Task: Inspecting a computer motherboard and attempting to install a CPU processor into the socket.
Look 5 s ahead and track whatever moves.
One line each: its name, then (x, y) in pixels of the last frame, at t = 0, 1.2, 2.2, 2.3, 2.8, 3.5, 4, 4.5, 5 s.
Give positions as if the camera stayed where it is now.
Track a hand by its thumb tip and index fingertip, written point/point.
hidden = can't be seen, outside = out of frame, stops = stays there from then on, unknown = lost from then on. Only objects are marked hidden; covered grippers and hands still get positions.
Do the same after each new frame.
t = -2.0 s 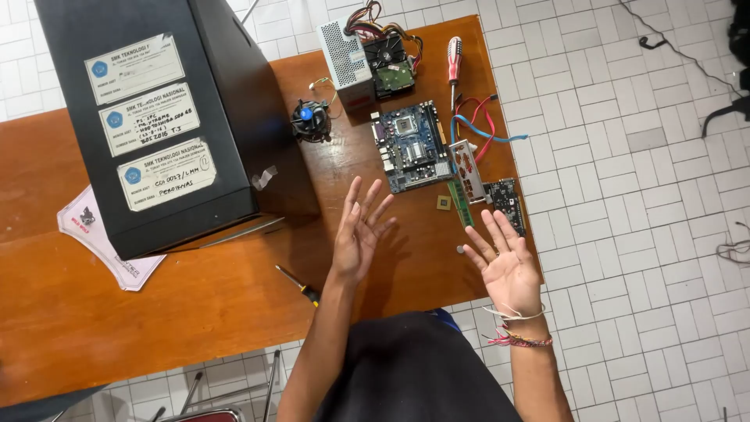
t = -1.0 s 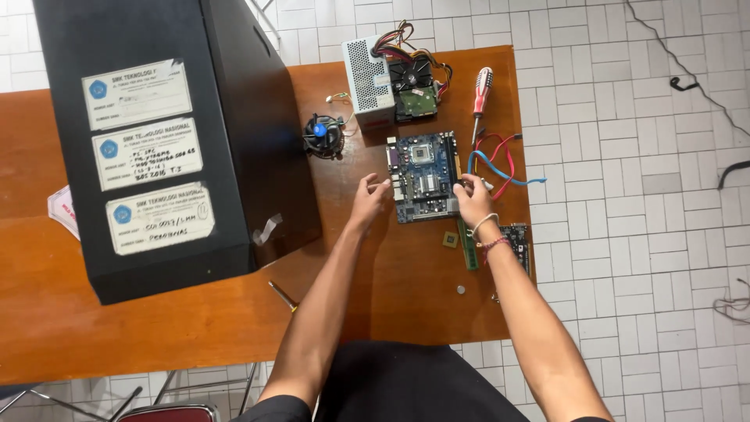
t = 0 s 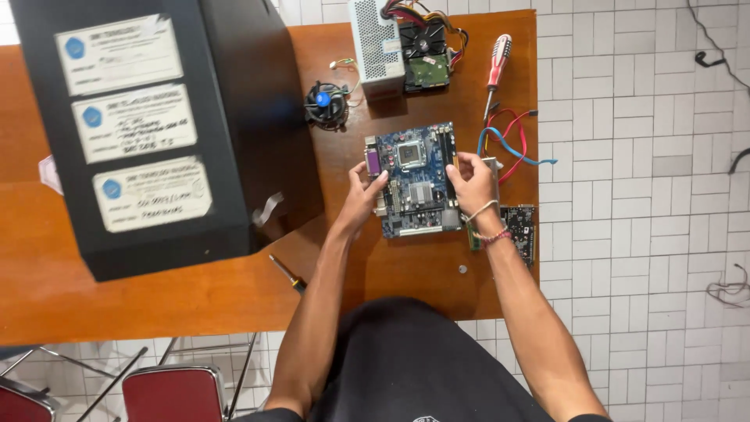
blue computer motherboard: (415, 181) (368, 316) (360, 329) (364, 337) (361, 327) (383, 329) (381, 348) (373, 345) (386, 324)
left hand: (388, 173)/(369, 163) (333, 317)/(317, 264) (314, 324)/(308, 269) (310, 334)/(308, 281) (328, 349)/(316, 265) (315, 256)/(331, 243) (341, 288)/(354, 285) (325, 293)/(329, 286) (316, 303)/(333, 279)
right hand: (449, 168)/(457, 156) (420, 282)/(426, 265) (429, 283)/(426, 263) (425, 282)/(418, 264) (404, 272)/(395, 260) (435, 369)/(439, 314) (428, 354)/(438, 289) (431, 348)/(436, 283) (449, 273)/(451, 224)

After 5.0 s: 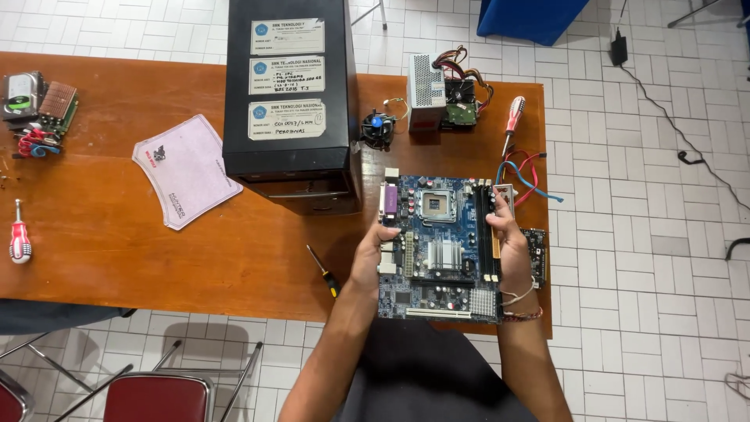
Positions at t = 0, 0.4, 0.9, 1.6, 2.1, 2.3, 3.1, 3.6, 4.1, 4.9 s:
blue computer motherboard: (439, 245) (434, 246) (429, 249) (421, 249) (429, 243) (429, 244) (438, 247) (434, 247) (427, 249) (422, 239)
left hand: (386, 221)/(399, 207) (393, 233)/(392, 199) (385, 242)/(382, 214) (397, 215)/(389, 184) (434, 219)/(405, 169) (432, 221)/(405, 170) (383, 231)/(394, 214) (376, 224)/(391, 218) (379, 253)/(392, 230) (377, 255)/(390, 233)
right hand: (491, 217)/(491, 188) (483, 221)/(484, 195) (474, 221)/(468, 208) (455, 223)/(446, 214) (454, 218)/(445, 215) (462, 220)/(455, 215) (484, 222)/(476, 222) (470, 223)/(465, 221) (481, 237)/(473, 214) (465, 269)/(458, 246)

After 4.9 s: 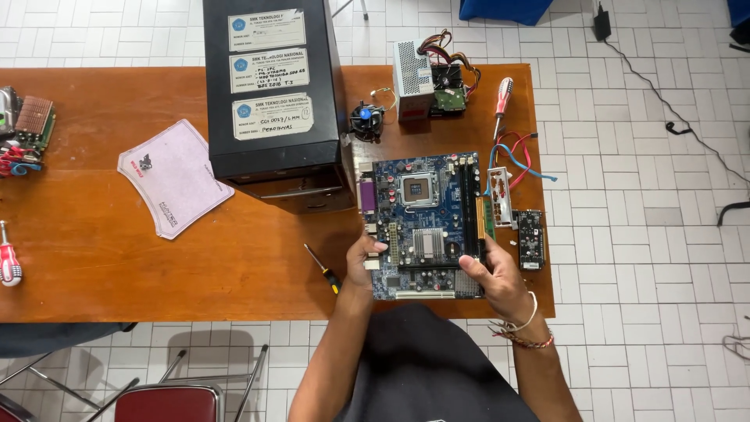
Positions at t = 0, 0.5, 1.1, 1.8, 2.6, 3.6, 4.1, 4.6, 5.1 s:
blue computer motherboard: (422, 227) (428, 231) (431, 239) (430, 238) (438, 241) (450, 237) stops
left hand: (378, 248)/(389, 224) (383, 238)/(392, 218) (385, 248)/(391, 221) (381, 245)/(388, 223) (405, 256)/(412, 233) (408, 254)/(409, 234) (427, 255)/(427, 228) (423, 258)/(424, 231) (418, 256)/(421, 229)
right hand: (468, 254)/(459, 232) (477, 264)/(468, 238) (481, 270)/(468, 238) (478, 271)/(465, 249) (483, 272)/(468, 248) (521, 241)/(515, 214) (461, 252)/(455, 223) (448, 252)/(445, 224) (443, 249)/(439, 223)

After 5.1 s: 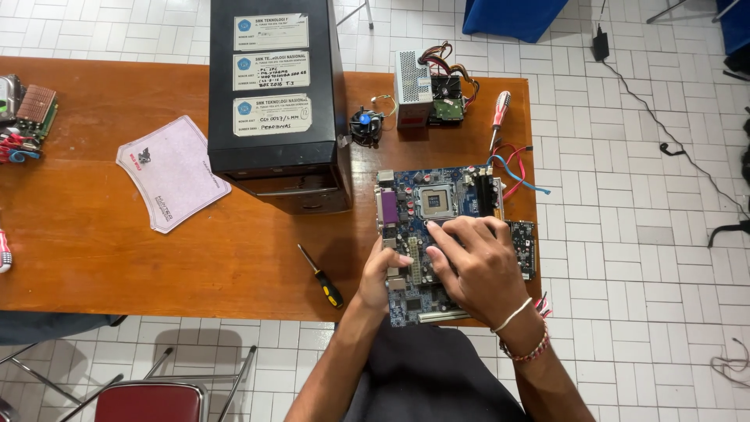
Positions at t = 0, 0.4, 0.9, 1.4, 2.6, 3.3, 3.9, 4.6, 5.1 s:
right hand: (430, 251)/(427, 226) (422, 247)/(420, 226) (422, 248)/(419, 230) (425, 249)/(422, 232) (438, 246)/(432, 235) (443, 241)/(440, 238) (441, 239)/(439, 237) (435, 239)/(436, 239) (426, 235)/(436, 239)

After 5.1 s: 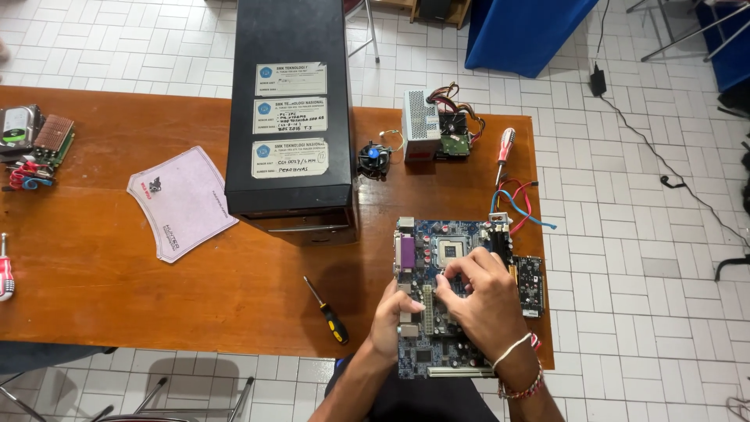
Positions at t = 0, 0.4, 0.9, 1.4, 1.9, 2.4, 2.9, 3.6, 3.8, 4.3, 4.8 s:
blue computer motherboard: (454, 295) (453, 294) (453, 292) (453, 292) (452, 291) (447, 286) (444, 286) (441, 284) (444, 283) (447, 285) (447, 290)
left hand: (416, 303)/(429, 278) (419, 301)/(433, 278) (417, 299)/(427, 279) (418, 298)/(424, 283) (414, 298)/(425, 266) (410, 293)/(419, 264) (405, 295)/(413, 270) (403, 290)/(415, 269) (403, 293)/(411, 269) stops
right hand: (439, 279)/(449, 282) (439, 275)/(447, 280) (440, 273)/(443, 273) (443, 273)/(448, 279) (443, 272)/(439, 265) (436, 267)/(435, 265) (435, 265)/(435, 264) (439, 261)/(439, 258) (443, 260)/(439, 258) (463, 262)/(458, 262) (471, 266)/(469, 269)

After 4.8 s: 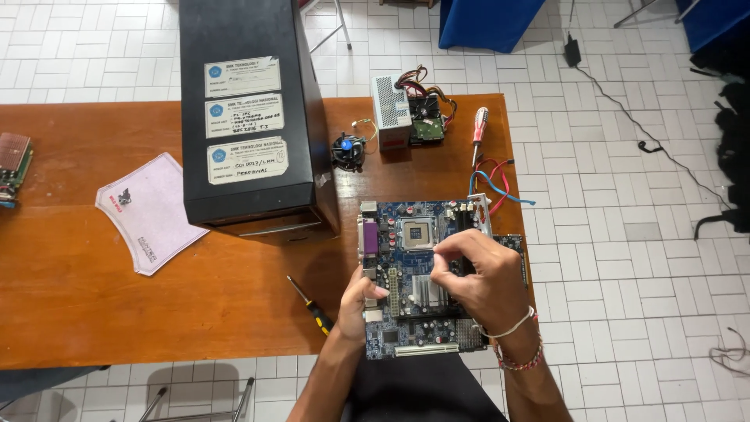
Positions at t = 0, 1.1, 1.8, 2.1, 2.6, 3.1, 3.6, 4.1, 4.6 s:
left hand: (381, 286)/(385, 265) (372, 287)/(375, 269) (373, 288)/(376, 271) (375, 289)/(377, 271) (376, 288)/(379, 270) (376, 287)/(378, 270) (376, 287)/(379, 272) (394, 260)/(378, 228) (398, 244)/(373, 234)
right hand: (437, 252)/(434, 256) (444, 251)/(450, 259) (458, 254)/(466, 259) (461, 255)/(469, 258) (463, 251)/(469, 253) (462, 249)/(467, 252) (499, 221)/(496, 202) (459, 234)/(462, 229) (430, 243)/(444, 237)

